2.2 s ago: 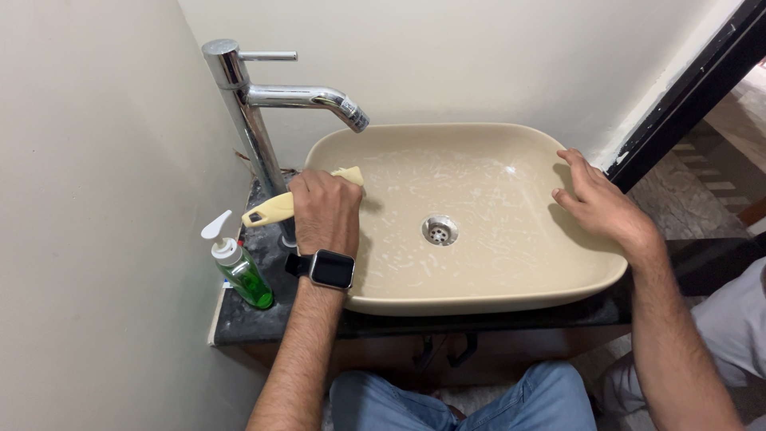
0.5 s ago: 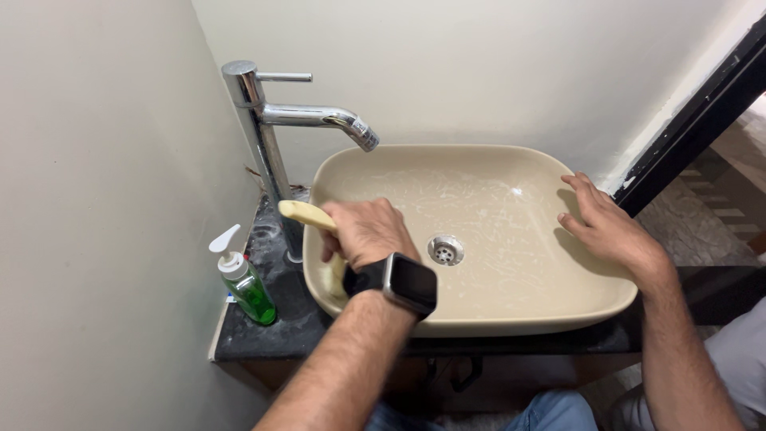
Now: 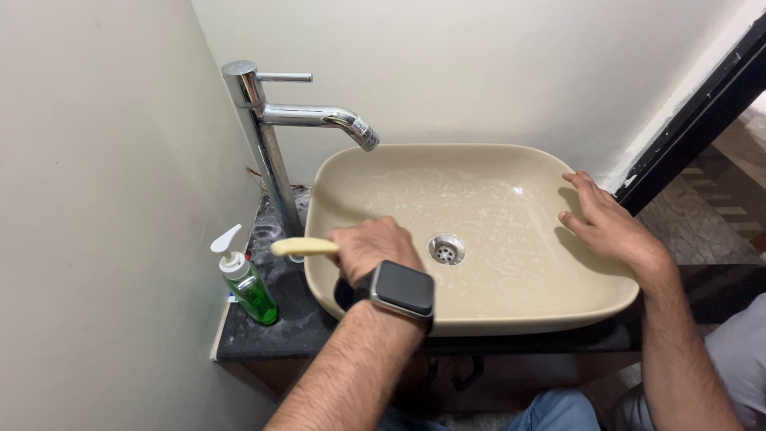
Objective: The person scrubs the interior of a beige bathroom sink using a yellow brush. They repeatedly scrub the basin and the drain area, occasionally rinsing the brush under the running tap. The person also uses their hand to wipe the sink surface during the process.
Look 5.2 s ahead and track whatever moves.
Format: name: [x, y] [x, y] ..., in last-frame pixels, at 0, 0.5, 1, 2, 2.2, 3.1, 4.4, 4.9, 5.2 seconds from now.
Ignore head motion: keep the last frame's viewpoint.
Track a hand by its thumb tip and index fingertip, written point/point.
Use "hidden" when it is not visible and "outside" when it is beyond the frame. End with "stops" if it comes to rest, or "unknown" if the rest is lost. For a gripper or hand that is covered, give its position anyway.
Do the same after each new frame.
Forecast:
yellow scrub brush: [335, 251] [369, 274] [336, 267] [359, 230] [353, 216] [541, 271] [326, 203] [318, 212] [310, 206]
left hand: [382, 269]/[359, 278] [404, 266]/[396, 258] [386, 290]/[363, 293] [387, 278]/[379, 266] [377, 268]/[365, 256] [558, 290]/[553, 286] [344, 239]/[321, 236] [346, 246]/[315, 246] [336, 214]/[324, 210]
right hand: [560, 212]/[574, 177] [565, 210]/[574, 178] [577, 200]/[581, 174] [582, 203]/[581, 176] [581, 205]/[579, 177] [592, 208]/[581, 175] [580, 209]/[575, 179] stops

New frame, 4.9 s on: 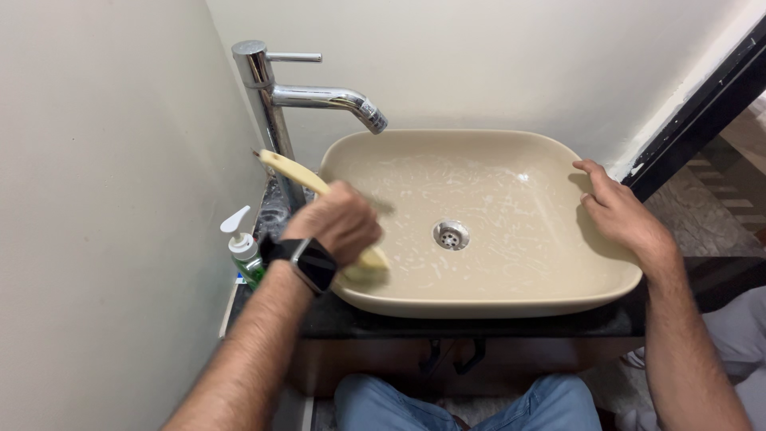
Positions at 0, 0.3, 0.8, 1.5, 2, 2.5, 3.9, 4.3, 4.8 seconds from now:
yellow scrub brush: [323, 194] [315, 189] [329, 168] [371, 179] [497, 176] [532, 192] [511, 232] [486, 190] [474, 195]
left hand: [351, 228]/[320, 228] [341, 197]/[329, 192] [360, 178]/[356, 174] [396, 173]/[401, 172] [517, 181]/[517, 178] [523, 204]/[529, 198] [505, 222]/[503, 223] [499, 202]/[502, 192] [488, 203]/[477, 187]
right hand: [583, 195]/[579, 166] [579, 196]/[578, 165] [579, 192]/[590, 162] [590, 196]/[595, 166] [607, 197]/[604, 164] [604, 194]/[604, 172] [605, 196]/[605, 180] stops

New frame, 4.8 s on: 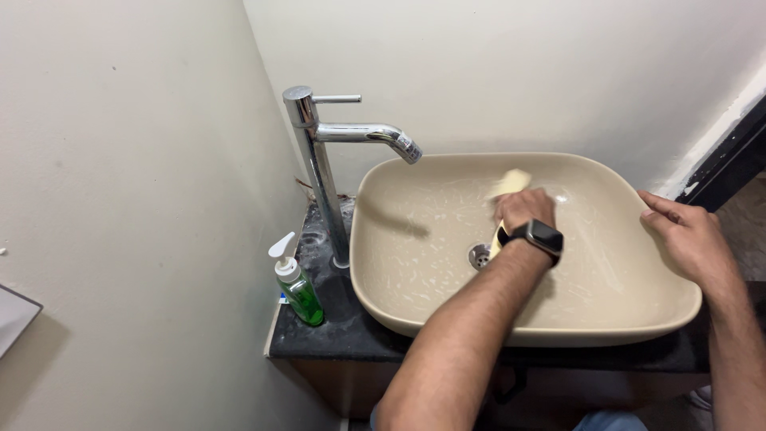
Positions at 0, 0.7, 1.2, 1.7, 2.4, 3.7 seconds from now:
yellow scrub brush: [505, 213] [491, 215] [484, 219] [460, 194] [394, 229] [378, 200]
left hand: [520, 221]/[508, 205] [512, 226]/[503, 213] [509, 225]/[499, 210] [497, 201]/[490, 202] [403, 247]/[391, 222] [414, 206]/[411, 205]

